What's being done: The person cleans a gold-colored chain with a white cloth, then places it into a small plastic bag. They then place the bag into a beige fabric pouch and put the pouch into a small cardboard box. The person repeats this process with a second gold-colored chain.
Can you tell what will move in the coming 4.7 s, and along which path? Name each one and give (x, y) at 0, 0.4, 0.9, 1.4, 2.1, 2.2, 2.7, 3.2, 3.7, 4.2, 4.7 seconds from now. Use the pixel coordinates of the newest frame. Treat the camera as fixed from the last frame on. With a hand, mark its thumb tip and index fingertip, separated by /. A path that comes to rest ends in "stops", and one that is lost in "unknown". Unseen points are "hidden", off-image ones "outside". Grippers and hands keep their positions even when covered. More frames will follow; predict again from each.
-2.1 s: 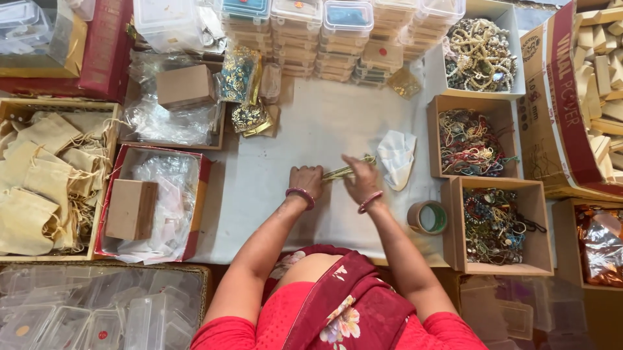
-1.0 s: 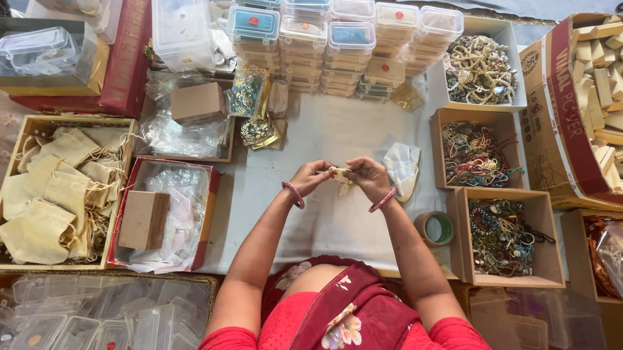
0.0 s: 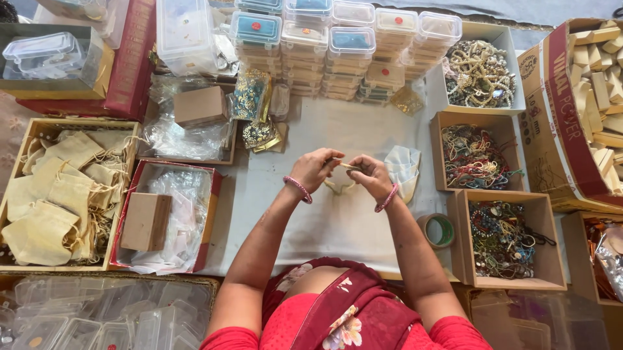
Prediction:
gold-colored chain: (342, 178) (338, 175) (328, 188) (327, 175) (330, 177) (325, 169) (335, 183) (328, 177) (334, 180) stops
left hand: (339, 161)/(340, 157) (327, 169)/(324, 173) (332, 169)/(328, 180) (325, 172)/(334, 164) (330, 174)/(336, 165) (325, 179)/(332, 166) (339, 180)/(343, 182) (334, 173)/(328, 171) (337, 183)/(333, 188) (337, 188)/(334, 187) (339, 189)/(334, 189)
right hand: (352, 172)/(349, 165) (351, 169)/(349, 164) (326, 190)/(325, 180) (331, 183)/(324, 193) (338, 178)/(335, 179) (330, 184)/(326, 182) (343, 181)/(342, 176) (334, 182)/(322, 182) (335, 188)/(341, 185) (349, 174)/(346, 170) (347, 176)/(335, 178)

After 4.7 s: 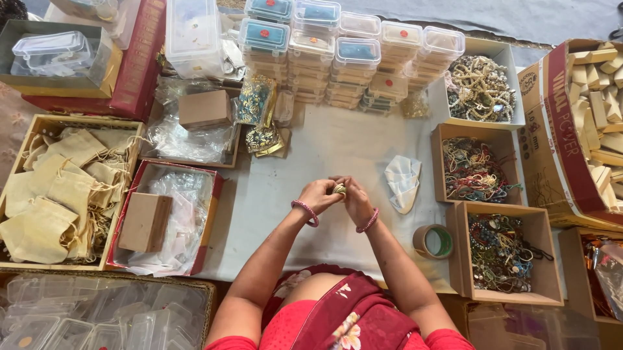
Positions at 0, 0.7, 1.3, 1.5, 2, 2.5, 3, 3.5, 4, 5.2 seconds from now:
gold-colored chain: (339, 189) (328, 188) (330, 186) (334, 188) (340, 190) (345, 198) (345, 195) (347, 196) (345, 201) (335, 208)
small clear plastic bag: hidden hidden hidden hidden hidden hidden hidden hidden (211, 165) (325, 201)
left hand: (342, 194)/(337, 194) (326, 179)/(321, 180) (328, 184)/(329, 184) (331, 188)/(333, 189) (341, 192)/(341, 196) (336, 197)/(336, 190) (287, 175)/(282, 169) (197, 185)/(188, 182) (204, 162)/(189, 170) (329, 226)/(338, 183)
right hand: (350, 181)/(338, 183) (329, 203)/(332, 194) (332, 194)/(332, 188) (337, 190)/(337, 185) (347, 188)/(339, 176) (348, 182)/(337, 183) (352, 184)/(343, 183) (352, 186)/(344, 186) (349, 189)/(342, 189) (330, 192)/(326, 195)

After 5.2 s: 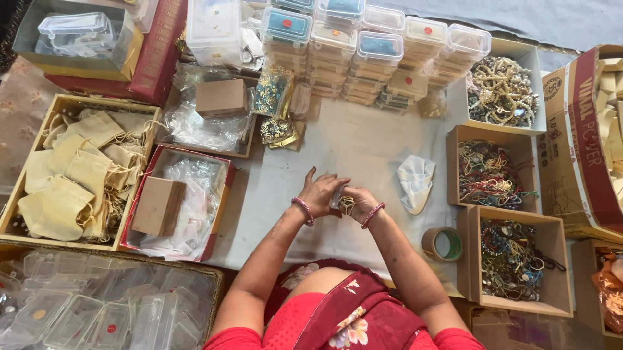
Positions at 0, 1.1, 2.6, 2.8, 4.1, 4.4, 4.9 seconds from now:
gold-colored chain: (347, 203) (338, 188) (332, 187) (333, 189) (334, 188) stops
small clear plastic bag: (337, 196) (332, 191) (332, 190) (329, 185) (333, 187) (336, 197) (337, 190)
left hand: (339, 222)/(351, 179) (341, 195)/(336, 179) (344, 192)/(336, 181) (340, 192)/(335, 180) (339, 195)/(337, 178) (343, 195)/(342, 180) (337, 198)/(346, 178)
right hand: (342, 187)/(338, 190) (335, 191)/(338, 181) (342, 183)/(347, 169) (350, 186)/(356, 167) (344, 195)/(345, 186) (343, 194)/(337, 192) (359, 195)/(358, 178)

